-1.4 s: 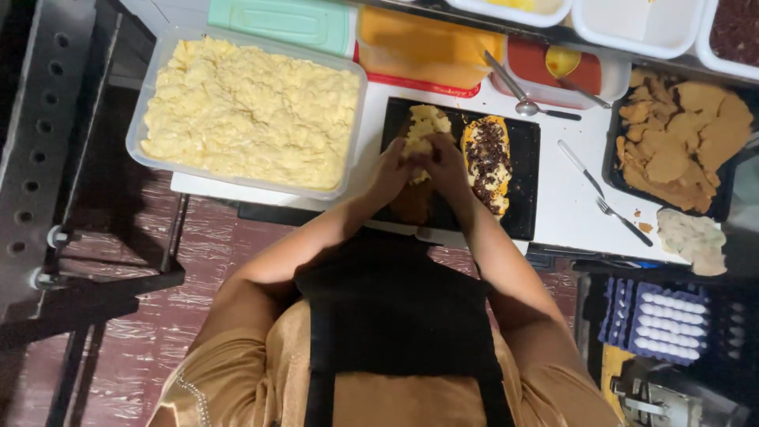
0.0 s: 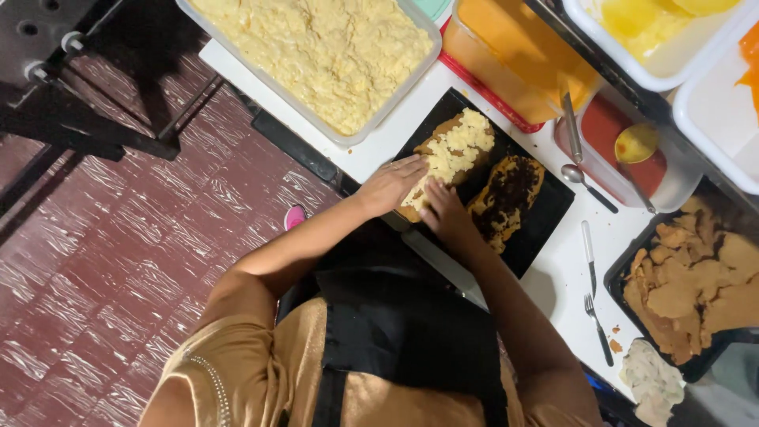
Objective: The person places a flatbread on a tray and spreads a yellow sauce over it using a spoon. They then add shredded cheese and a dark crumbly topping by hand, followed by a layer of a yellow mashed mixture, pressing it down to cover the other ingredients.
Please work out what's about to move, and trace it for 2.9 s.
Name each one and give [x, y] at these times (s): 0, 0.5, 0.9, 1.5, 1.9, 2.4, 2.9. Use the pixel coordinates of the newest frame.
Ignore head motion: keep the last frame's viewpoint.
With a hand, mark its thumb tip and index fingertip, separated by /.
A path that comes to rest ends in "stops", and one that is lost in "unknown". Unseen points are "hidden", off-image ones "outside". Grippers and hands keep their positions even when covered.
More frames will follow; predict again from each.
handful of pale yellow shredded cheese: [451, 154] [453, 149] [451, 150] [442, 156] [446, 149] [426, 148] [405, 108]
left hand: [416, 186]/[426, 172] [436, 172]/[441, 156] [444, 160]/[447, 149] [457, 133]/[457, 129] [448, 150]/[452, 141] [401, 169]/[409, 151] [277, 68]/[283, 49]
right hand: [418, 211]/[423, 185] [423, 193]/[438, 168] [445, 170]/[459, 148] [452, 146]/[468, 124] [437, 173]/[451, 149] [422, 122]/[428, 102] [318, 86]/[323, 73]

